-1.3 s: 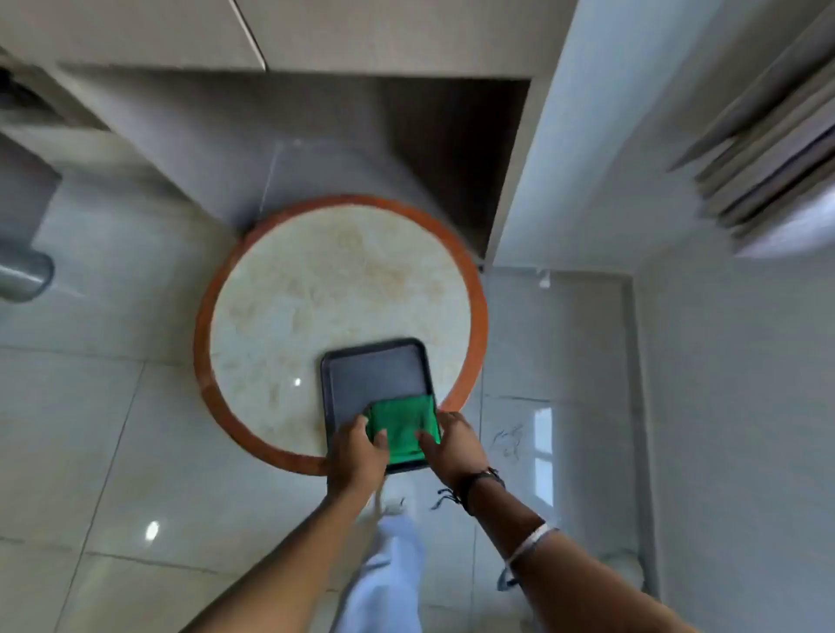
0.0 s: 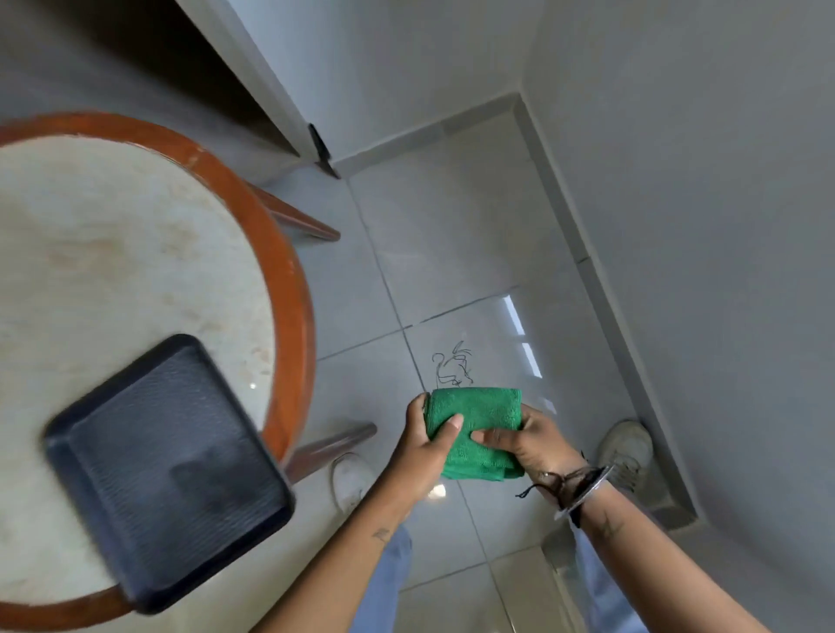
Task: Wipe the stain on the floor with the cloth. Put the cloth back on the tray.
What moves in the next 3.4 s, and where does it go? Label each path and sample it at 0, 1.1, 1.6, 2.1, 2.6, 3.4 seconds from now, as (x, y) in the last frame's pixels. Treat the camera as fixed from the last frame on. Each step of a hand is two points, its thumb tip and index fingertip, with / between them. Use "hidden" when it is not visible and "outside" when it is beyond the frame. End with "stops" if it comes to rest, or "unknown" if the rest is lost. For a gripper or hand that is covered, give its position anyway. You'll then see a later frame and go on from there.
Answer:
folded green cloth: (475, 432) (483, 355) (438, 380) (452, 402) (479, 349) (269, 448)
left hand: (462, 418)/(440, 396) (415, 421)/(407, 358) (399, 418)/(400, 358) (393, 422)/(396, 360) (403, 397)/(395, 357) (229, 480)/(233, 464)
right hand: (476, 439)/(473, 418) (453, 398)/(471, 369) (443, 413)/(442, 388) (472, 446)/(459, 419) (486, 382)/(482, 371) (270, 474)/(271, 442)

